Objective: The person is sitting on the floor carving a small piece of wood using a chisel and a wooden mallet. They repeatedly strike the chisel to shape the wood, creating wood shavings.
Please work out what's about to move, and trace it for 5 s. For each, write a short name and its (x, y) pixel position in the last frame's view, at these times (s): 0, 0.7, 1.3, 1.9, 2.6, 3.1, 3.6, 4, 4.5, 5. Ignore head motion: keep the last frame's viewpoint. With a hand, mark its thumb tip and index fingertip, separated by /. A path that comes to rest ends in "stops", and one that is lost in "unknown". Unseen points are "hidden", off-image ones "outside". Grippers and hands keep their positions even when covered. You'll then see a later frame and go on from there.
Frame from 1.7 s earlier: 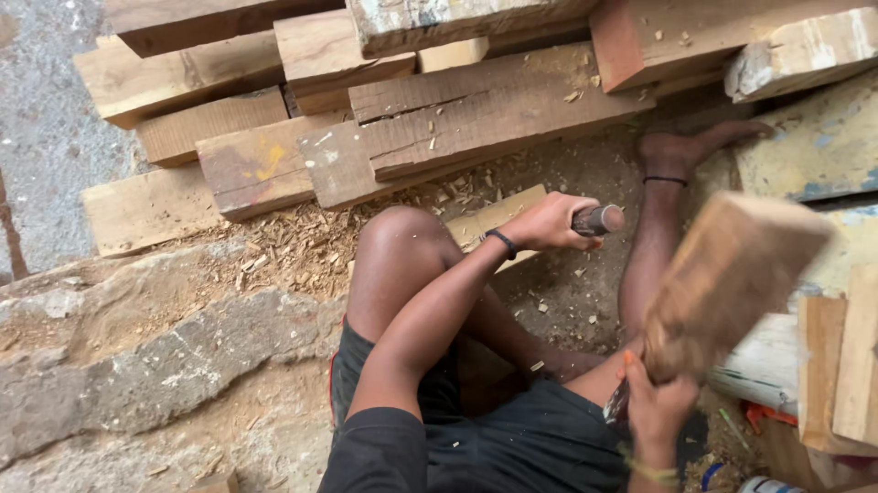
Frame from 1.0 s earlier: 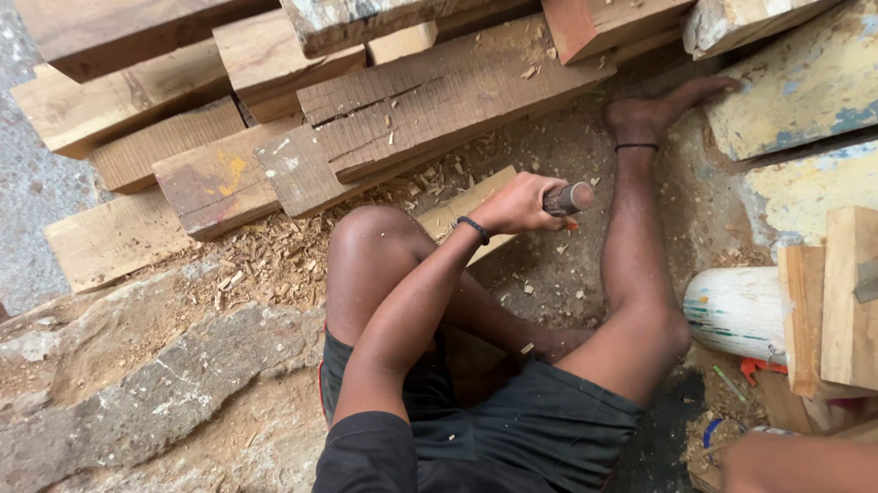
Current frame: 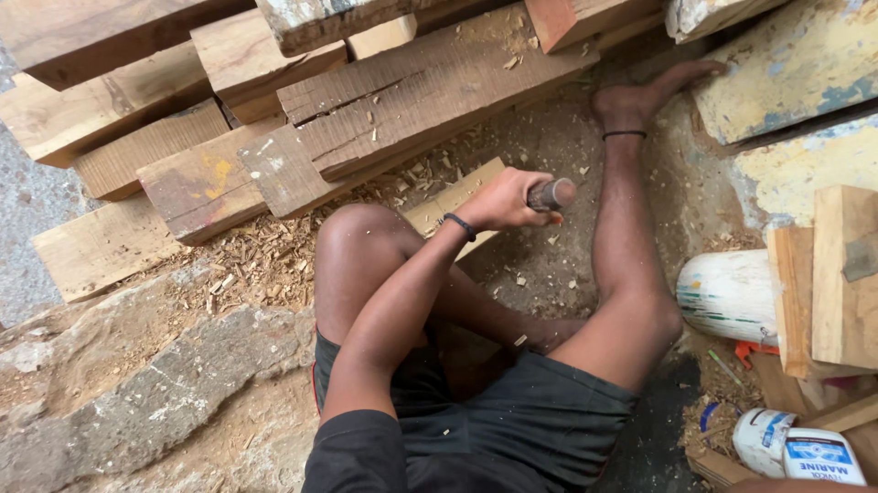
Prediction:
chisel with round wooden handle: (547, 196) (548, 194) (547, 204) (547, 200) (547, 198) (520, 204) (543, 202) (543, 194) (541, 206) (530, 192)
wooden mallet: (738, 275) (774, 293) (791, 332) (808, 374) (803, 318) (765, 337) (819, 350) (671, 256) (753, 297) (773, 283)
left hand: (559, 224)/(551, 200) (556, 217)/(551, 195) (556, 228)/(548, 208) (551, 220)/(562, 199) (555, 221)/(551, 201) (536, 229)/(537, 207) (551, 227)/(553, 205) (542, 229)/(550, 206) (542, 231)/(543, 209) (535, 219)/(541, 193)
right hand: (621, 65)/(717, 65) (632, 285)/(657, 284) (620, 78)/(644, 78) (637, 260)/(682, 255) (630, 108)/(715, 96) (643, 370)/(650, 370) (870, 361)/(861, 352) (610, 322)/(643, 302) (632, 305)/(656, 302) (651, 335)/(663, 339)

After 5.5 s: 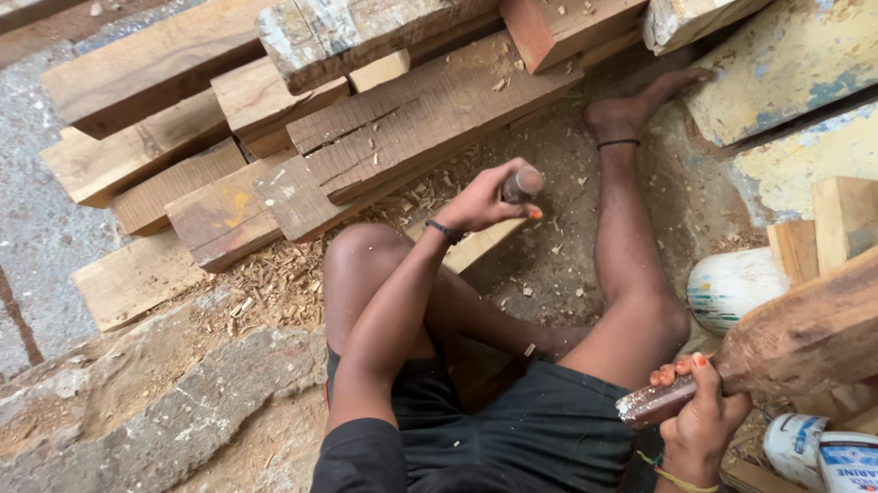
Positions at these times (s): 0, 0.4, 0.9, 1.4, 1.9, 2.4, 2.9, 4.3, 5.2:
chisel with round wooden handle: (519, 186) (522, 190) (512, 171) (521, 174) (520, 192) (512, 203) (509, 192) (477, 159) (427, 169)
wooden mallet: (796, 336) (803, 357) (799, 350) (815, 400) (682, 312) (575, 241) (815, 381) (560, 248) (571, 224)
left hand: (535, 216)/(531, 186) (537, 216)/(531, 188) (528, 200)/(526, 172) (534, 203)/(532, 173) (533, 217)/(528, 185) (521, 224)/(529, 193) (518, 218)/(513, 196) (501, 170)/(488, 153) (462, 147)/(435, 144)
right hand: (698, 358)/(693, 368) (714, 365)/(721, 369) (722, 353)/(724, 356) (874, 370)/(854, 376) (604, 77)/(690, 64) (578, 317)/(616, 296) (740, 346)/(768, 341) (566, 283)/(590, 274) (466, 216)/(460, 220)

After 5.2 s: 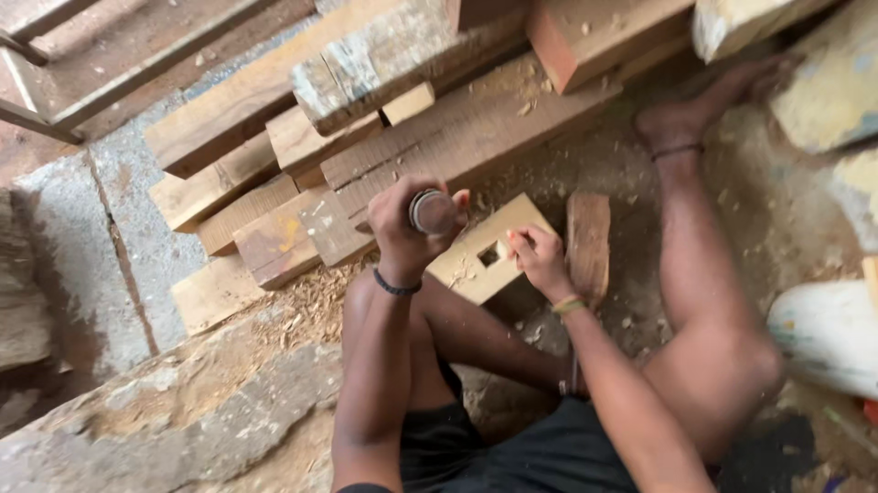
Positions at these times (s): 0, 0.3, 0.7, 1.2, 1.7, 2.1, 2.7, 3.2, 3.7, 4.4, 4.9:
chisel with round wooden handle: (429, 212) (426, 201) (455, 196) (525, 211) (544, 207) (556, 216) (566, 216) (552, 216) (565, 231) (555, 229) (565, 222)
wooden mallet: (586, 267) (586, 267) (586, 267) (586, 267) (598, 283) (583, 287) (622, 295) outside hidden hidden (605, 346)
left hand: (465, 190)/(439, 187) (460, 191)/(435, 188) (486, 197)/(456, 177) (551, 222)/(532, 193) (571, 223)/(551, 209) (577, 237)/(566, 215) (576, 252)/(579, 214) (570, 247)/(571, 219) (582, 260)/(575, 223) (575, 261)/(568, 226) (573, 255)/(569, 231)
right hand: (509, 239)/(505, 243) (452, 235)/(446, 233) (511, 201)/(520, 177) (517, 230)/(542, 197) (605, 298)/(634, 294) (582, 310)/(585, 322) (602, 336)/(604, 344) (873, 455)/outside (725, 120)/(822, 127) (682, 78)/(808, 81) (616, 387)/(673, 366)

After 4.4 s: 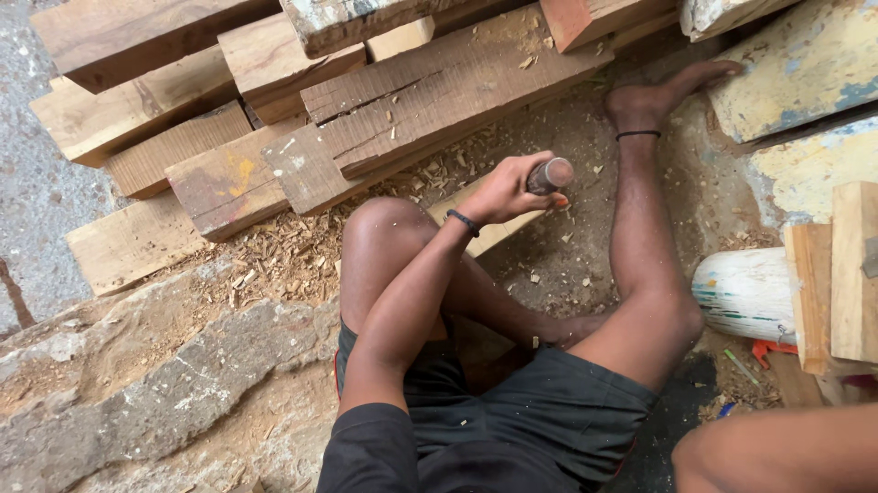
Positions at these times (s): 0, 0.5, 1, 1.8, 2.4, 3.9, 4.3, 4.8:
chisel with round wooden handle: (546, 177) (551, 171) (556, 165) (568, 177) (556, 174) (559, 175) (562, 173) (568, 179)
wooden mallet: hidden (652, 259) (673, 265) (703, 273) (868, 411) (849, 381) (778, 323) (701, 260)
right hand: (636, 52)/(734, 65) (600, 317)/(657, 291) (765, 188)/(825, 200) (631, 335)/(681, 321) (844, 364)/outside (664, 204)/(759, 205) (641, 59)/(743, 66) (628, 318)/(666, 307)

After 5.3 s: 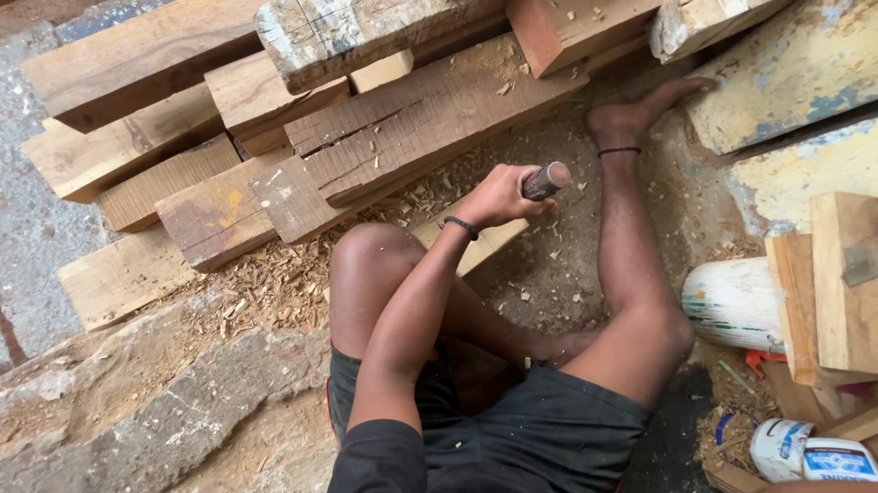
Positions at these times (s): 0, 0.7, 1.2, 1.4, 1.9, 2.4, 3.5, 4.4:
chisel with round wooden handle: (543, 182) (556, 190) (533, 195) (538, 200) (523, 216) (505, 182) (524, 196) (537, 207)
wooden mallet: (684, 264) (696, 256) (678, 268) (672, 273) (658, 283) (720, 364) (776, 374) (600, 248)
left hand: (552, 207)/(537, 191) (563, 213)/(547, 198) (543, 218)/(540, 196) (547, 219)/(541, 196) (538, 234)/(534, 216) (528, 196)/(521, 183) (538, 218)/(531, 198) (551, 243)/(551, 216)
right hand: (615, 104)/(712, 86) (611, 329)/(624, 331) (616, 113)/(704, 96) (610, 97)/(699, 93) (592, 354)/(602, 356) (668, 398)/(664, 399) (648, 238)/(688, 241) (594, 334)/(647, 309)

